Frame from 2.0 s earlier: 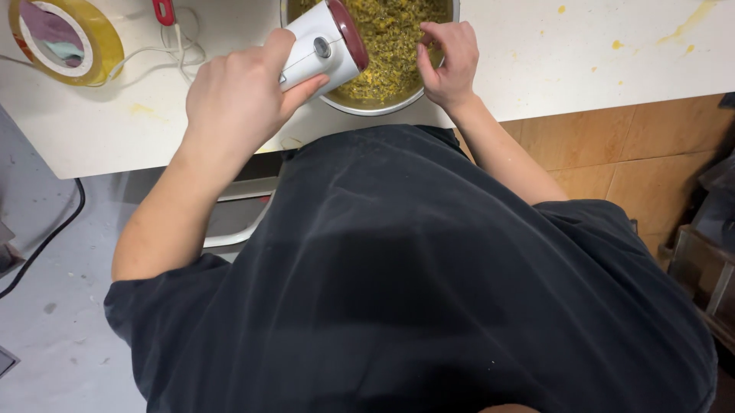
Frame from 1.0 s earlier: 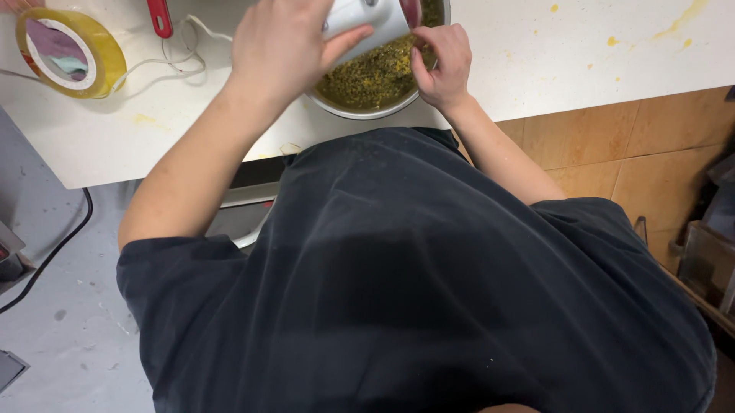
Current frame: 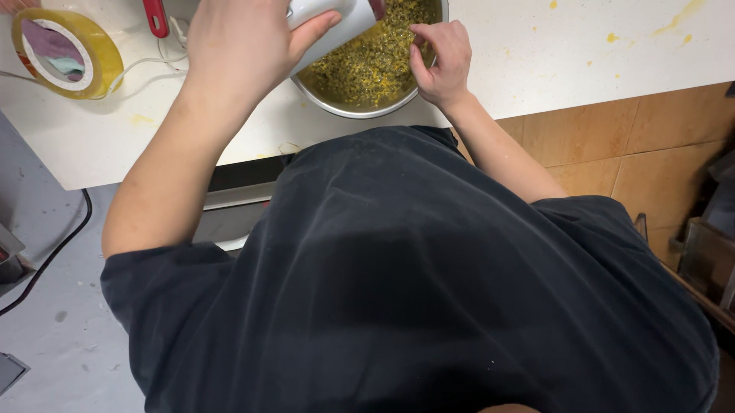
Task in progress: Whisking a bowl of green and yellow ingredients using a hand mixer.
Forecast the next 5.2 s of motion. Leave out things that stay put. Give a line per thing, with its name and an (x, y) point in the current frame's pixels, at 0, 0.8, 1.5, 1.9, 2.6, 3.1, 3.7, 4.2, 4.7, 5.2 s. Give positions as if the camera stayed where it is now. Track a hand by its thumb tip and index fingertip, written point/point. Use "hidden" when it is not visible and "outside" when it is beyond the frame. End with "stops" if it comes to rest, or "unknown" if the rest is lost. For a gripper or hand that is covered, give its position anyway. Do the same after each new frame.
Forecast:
white and maroon electric hand mixer: (318, 23) (311, 42) (341, 18) (301, 29) (325, 73) (345, 30) (328, 61) (360, 27) (312, 27) (300, 59)
left hand: (326, 24)/(286, 2) (320, 59)/(282, 22) (341, 34)/(309, 4) (296, 40)/(267, 1) (330, 95)/(304, 61) (344, 48)/(319, 6) (334, 84)/(302, 50) (356, 51)/(340, 5) (312, 41)/(280, 5) (304, 85)/(267, 54)

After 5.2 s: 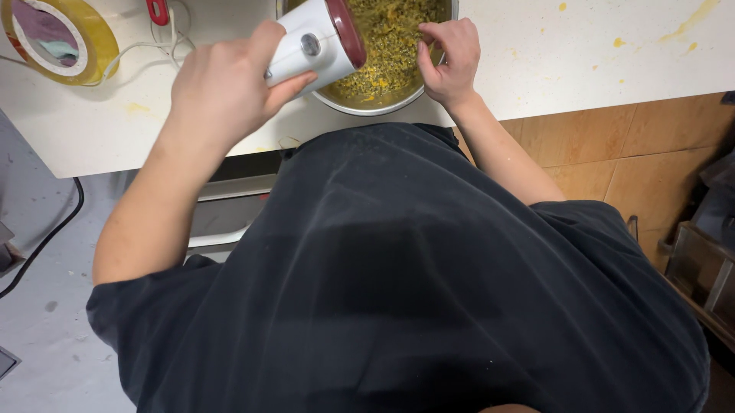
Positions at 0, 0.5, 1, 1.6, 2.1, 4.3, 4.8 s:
white and maroon electric hand mixer: (307, 53) (332, 72) (351, 37) (329, 27) (341, 23) hidden hidden
left hand: (309, 80)/(272, 47) (337, 106)/(304, 71) (354, 65)/(328, 15) (331, 44)/outside (340, 43)/outside unknown
right hand: (422, 43)/(423, 29) (422, 44)/(423, 29) (419, 40)/(424, 22) (410, 51)/(425, 16) (376, 69)/outside (389, 34)/(397, 7) unknown

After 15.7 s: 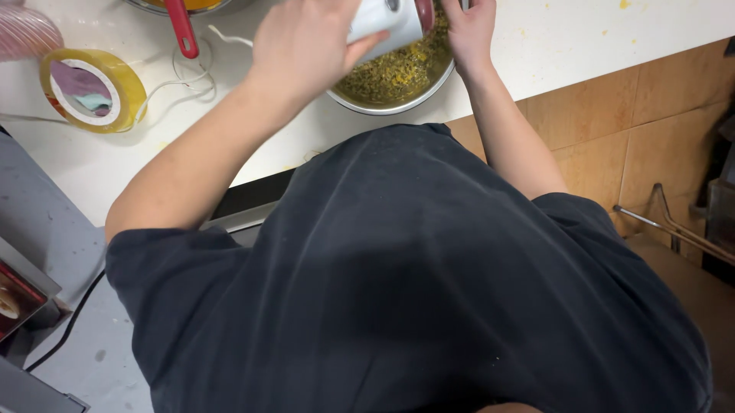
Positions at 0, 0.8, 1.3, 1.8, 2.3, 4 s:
white and maroon electric hand mixer: (377, 23) (328, 40) (339, 64) (352, 37) (379, 23) (400, 33)
left hand: (378, 38)/outside (335, 64)/(298, 32) (340, 76)/(340, 89) (346, 22)/(358, 30) outside/(392, 7) (414, 29)/(414, 43)

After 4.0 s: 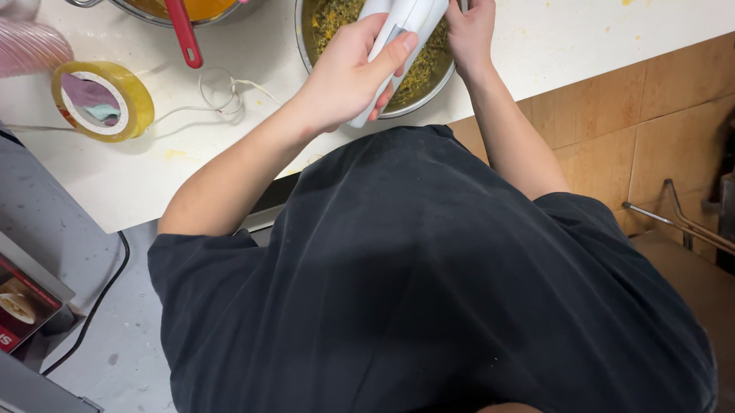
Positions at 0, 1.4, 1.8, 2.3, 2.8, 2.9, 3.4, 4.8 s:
white and maroon electric hand mixer: (399, 41) (351, 106) (364, 106) (398, 92) (407, 43) (391, 34) (340, 60) (353, 73)
left hand: (412, 37)/(413, 50) (335, 123)/(346, 124) (352, 124)/(360, 129) (384, 103)/(395, 105) (405, 61)/(408, 53) (389, 46)/(394, 42) (324, 61)/(338, 69) (351, 82)/(358, 95)

